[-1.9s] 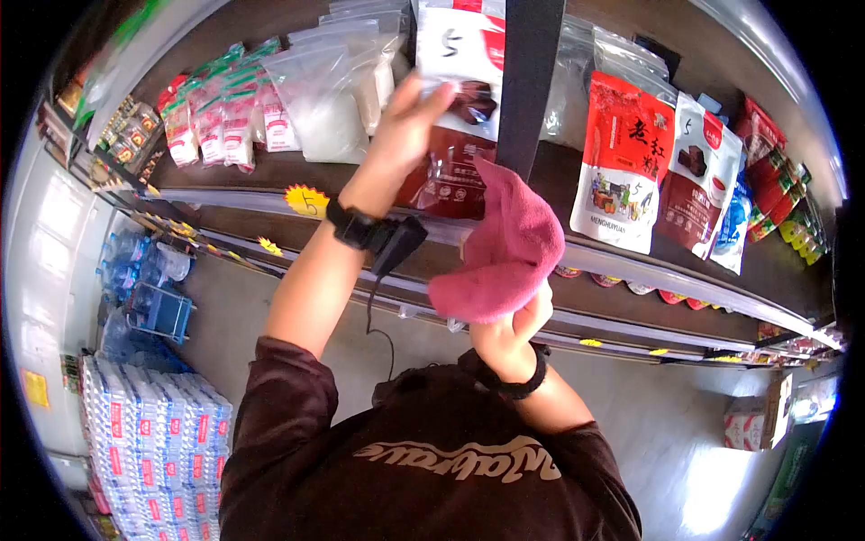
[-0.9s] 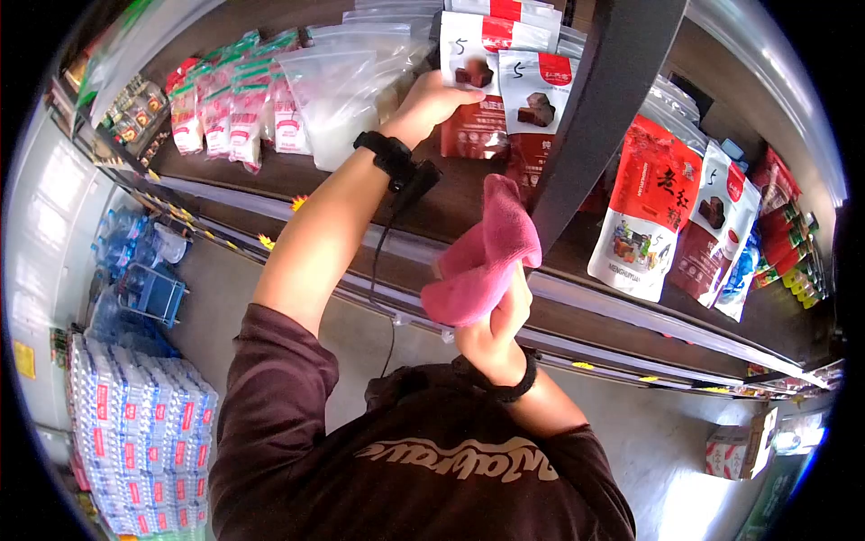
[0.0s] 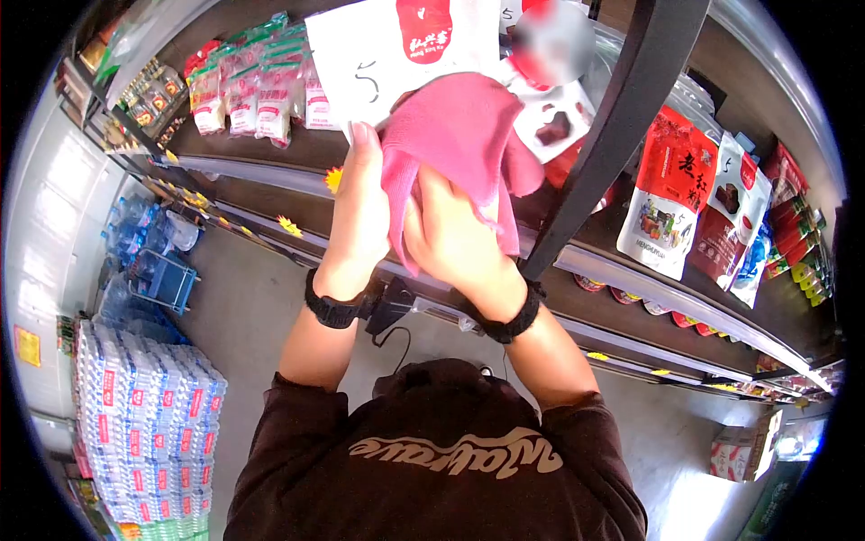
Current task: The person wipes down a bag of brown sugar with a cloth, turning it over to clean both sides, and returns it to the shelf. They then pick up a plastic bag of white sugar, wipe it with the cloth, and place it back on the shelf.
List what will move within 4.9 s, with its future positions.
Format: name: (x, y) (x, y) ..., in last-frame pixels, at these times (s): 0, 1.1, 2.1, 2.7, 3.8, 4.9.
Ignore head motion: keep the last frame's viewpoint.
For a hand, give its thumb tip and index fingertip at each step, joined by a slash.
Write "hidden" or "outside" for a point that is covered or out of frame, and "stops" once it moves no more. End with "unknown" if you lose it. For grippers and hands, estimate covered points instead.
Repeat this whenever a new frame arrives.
pink cleaning cloth: (457, 149) (471, 247) (446, 237) (481, 235) (468, 234) (475, 210)
white and maroon brown sugar bag: (403, 84) (404, 153) (382, 177) (389, 221) (374, 183) (358, 230)
left hand: (345, 115)/(403, 95) (342, 152)/(334, 127) (378, 287)/(431, 179) (325, 253)/(395, 190) (375, 256)/(369, 205) (348, 260)/(353, 229)
right hand: (403, 192)/(411, 152) (449, 241)/(455, 222) (397, 295)/(385, 251) (445, 253)/(436, 221) (415, 250)/(430, 187) (447, 212)/(455, 178)

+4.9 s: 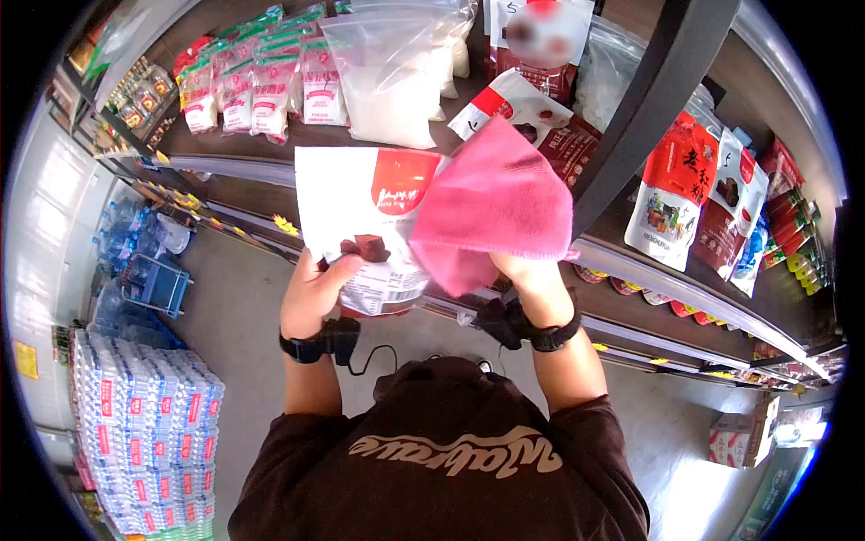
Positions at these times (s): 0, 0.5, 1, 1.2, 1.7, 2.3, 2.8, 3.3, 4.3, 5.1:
pink cleaning cloth: (493, 206) (496, 225) (416, 241) (439, 235) (527, 265) (497, 236) (536, 242) (527, 244) (538, 234) (523, 216)
white and maroon brown sugar bag: (372, 227) (375, 252) (342, 158) (378, 145) (476, 178) (423, 138) (519, 116) (516, 119) (563, 91) (569, 120)
left hand: (359, 259)/(363, 227) (359, 262)/(359, 236) (312, 215)/(335, 183) (297, 231)/(386, 181) (466, 239)/(407, 148) (416, 199)/(391, 163) (492, 107)/(496, 97) (497, 113)/(494, 99) (555, 62)/(567, 52) (520, 50)/(494, 31)
right hand: (465, 207)/(472, 173) (460, 242)/(460, 204) (375, 284)/(377, 239) (397, 282)/(404, 233) (476, 247)/(521, 178) (471, 262)/(471, 202) (499, 265)/(515, 228) (488, 271)/(506, 221) (500, 257)/(528, 203) (542, 212)/(518, 184)

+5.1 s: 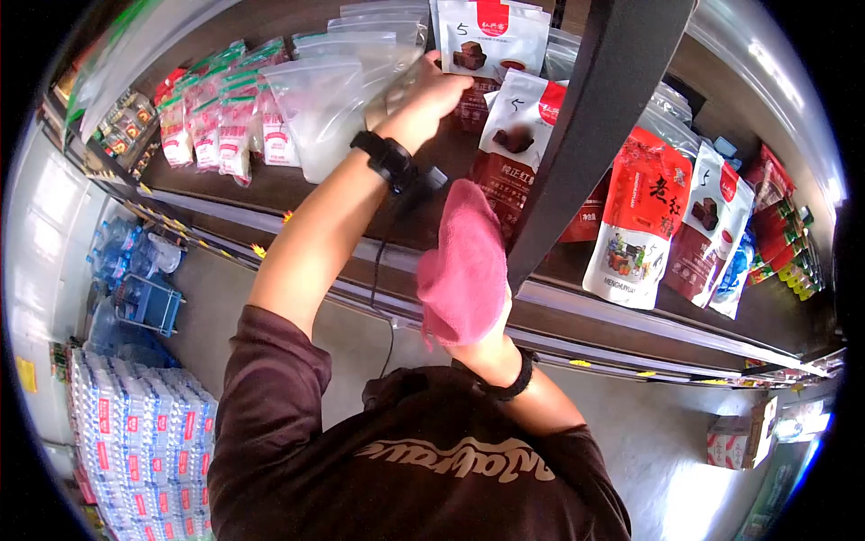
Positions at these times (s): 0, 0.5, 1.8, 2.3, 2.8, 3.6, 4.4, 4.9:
pink cleaning cloth: (464, 264) (461, 261) (372, 307) (303, 322) (308, 316) (346, 297) (346, 295) (402, 302)
white and maroon brown sugar bag: (492, 57) (489, 59) (283, 201) (257, 216) (254, 248) (272, 245) (272, 259) (342, 225)
left hand: (470, 77)/(446, 57) (481, 71)/(479, 64) (213, 229)/(250, 200) (230, 280)/(268, 215) (279, 326)/(296, 258) (278, 327)/(333, 247) (257, 328)/(320, 269) (289, 274)/(261, 215)
right hand: (484, 259)/(459, 230) (456, 265)/(452, 232) (341, 317)/(355, 252) (265, 337)/(265, 282) (273, 319)/(282, 258) (304, 300)/(323, 226) (324, 290)/(335, 216) (373, 293)/(385, 249)

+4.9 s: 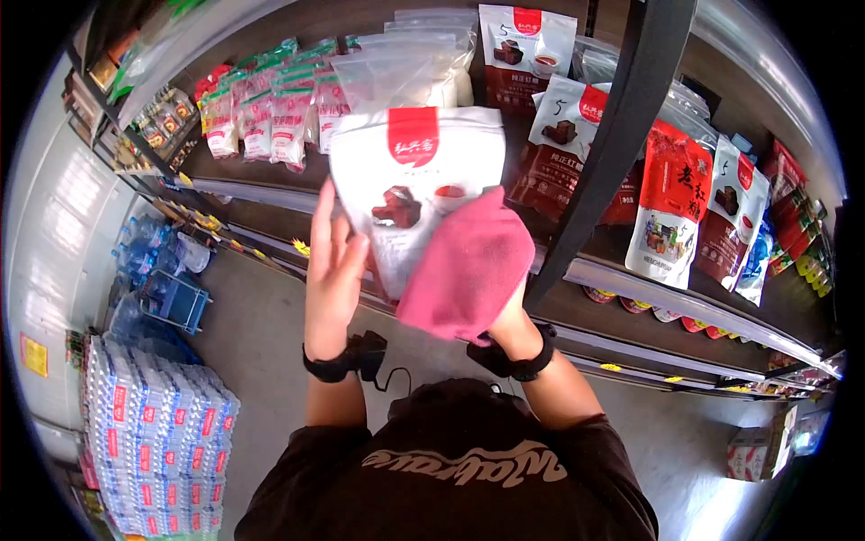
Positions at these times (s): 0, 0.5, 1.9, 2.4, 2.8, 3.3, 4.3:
pink cleaning cloth: (468, 268) (462, 295) (411, 259) (395, 274) (436, 271) (487, 273) (432, 271)
white and maroon brown sugar bag: (412, 196) (406, 191) (346, 232) (333, 242) (349, 266) (418, 271) (370, 190)
left hand: (365, 232)/(336, 181) (420, 290)/(362, 187) (349, 284)/(407, 236) (347, 292)/(405, 237) (327, 310)/(376, 239) (407, 347)/(405, 248) (322, 229)/(352, 203)
right hand: (441, 260)/(454, 218) (427, 300)/(414, 258) (366, 286)/(373, 211) (353, 284)/(372, 218) (421, 264)/(412, 221) (446, 267)/(470, 202) (410, 271)/(430, 221)

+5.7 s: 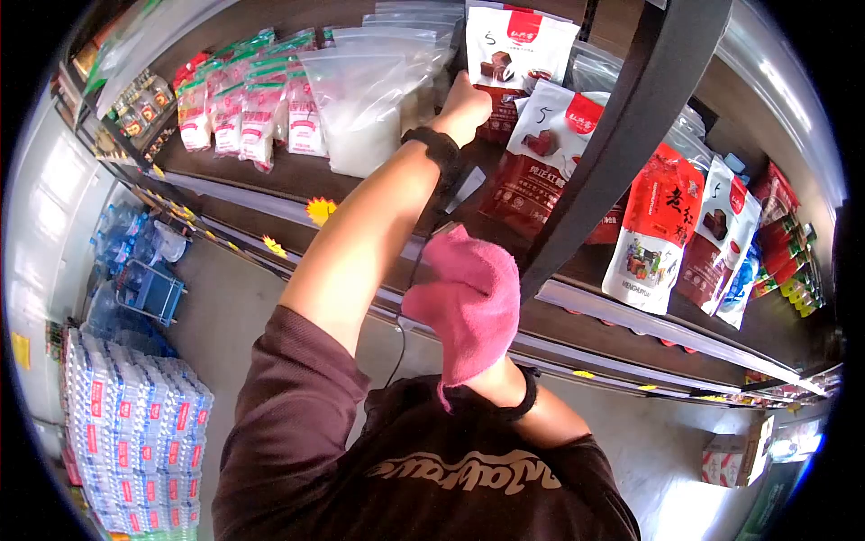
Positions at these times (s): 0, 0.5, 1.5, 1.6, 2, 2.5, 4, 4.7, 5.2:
white and maroon brown sugar bag: (608, 225) (608, 225) (608, 225) (608, 225) (608, 225) (565, 160) (510, 99) (497, 109) (503, 106)
white and maroon brown sugar bag: (541, 157) (541, 157) (493, 87) (485, 81) (493, 80) (511, 21) stops
left hand: (482, 90)/(481, 75) (497, 90)/(461, 64) (479, 105)/(462, 81) (472, 96)/(450, 78) (477, 91)/(444, 73) (559, 152)/(539, 167) (466, 67)/(457, 57) (501, 130)/(457, 80) (500, 130)/(450, 70)
right hand: (435, 299)/(434, 259) (441, 302)/(444, 259) (425, 297)/(434, 293) (429, 298)/(438, 289) (430, 303)/(439, 287) (442, 302)/(450, 286) (431, 310)/(438, 284) (425, 315)/(429, 289) (425, 320)/(433, 305)

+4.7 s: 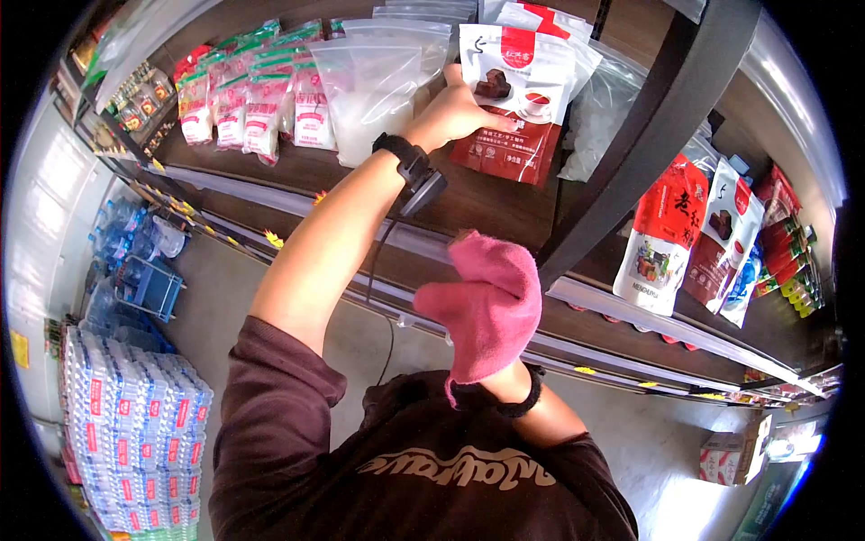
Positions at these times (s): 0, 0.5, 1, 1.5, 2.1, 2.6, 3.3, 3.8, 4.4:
pink cleaning cloth: (484, 304) (482, 308) (486, 310) (487, 323) (484, 332) (565, 364) (646, 297) (667, 303) (716, 300)
white and maroon brown sugar bag: (514, 105) (520, 102) (532, 105) (515, 98) (509, 97) (520, 100) stops
bright red and white sugar bag: (661, 235) (661, 235) (661, 235) (661, 235) (661, 235) (661, 235) (649, 215) (638, 164) (607, 176)
left hand: (514, 126)/(469, 75) (514, 126)/(462, 64) (523, 130)/(481, 64) (506, 115)/(453, 40) (519, 160)/(537, 83) (577, 186)/(576, 180) (620, 221)/(621, 213) (597, 171)/(604, 153) (550, 180)/(563, 149)
right hand: (441, 312)/(447, 287) (441, 318)/(450, 303) (441, 320)/(453, 303) (445, 325)/(456, 315) (441, 333)/(449, 325) (510, 354)/(517, 346) (635, 279)/(651, 253) (689, 289)/(692, 266) (712, 279)/(712, 273)

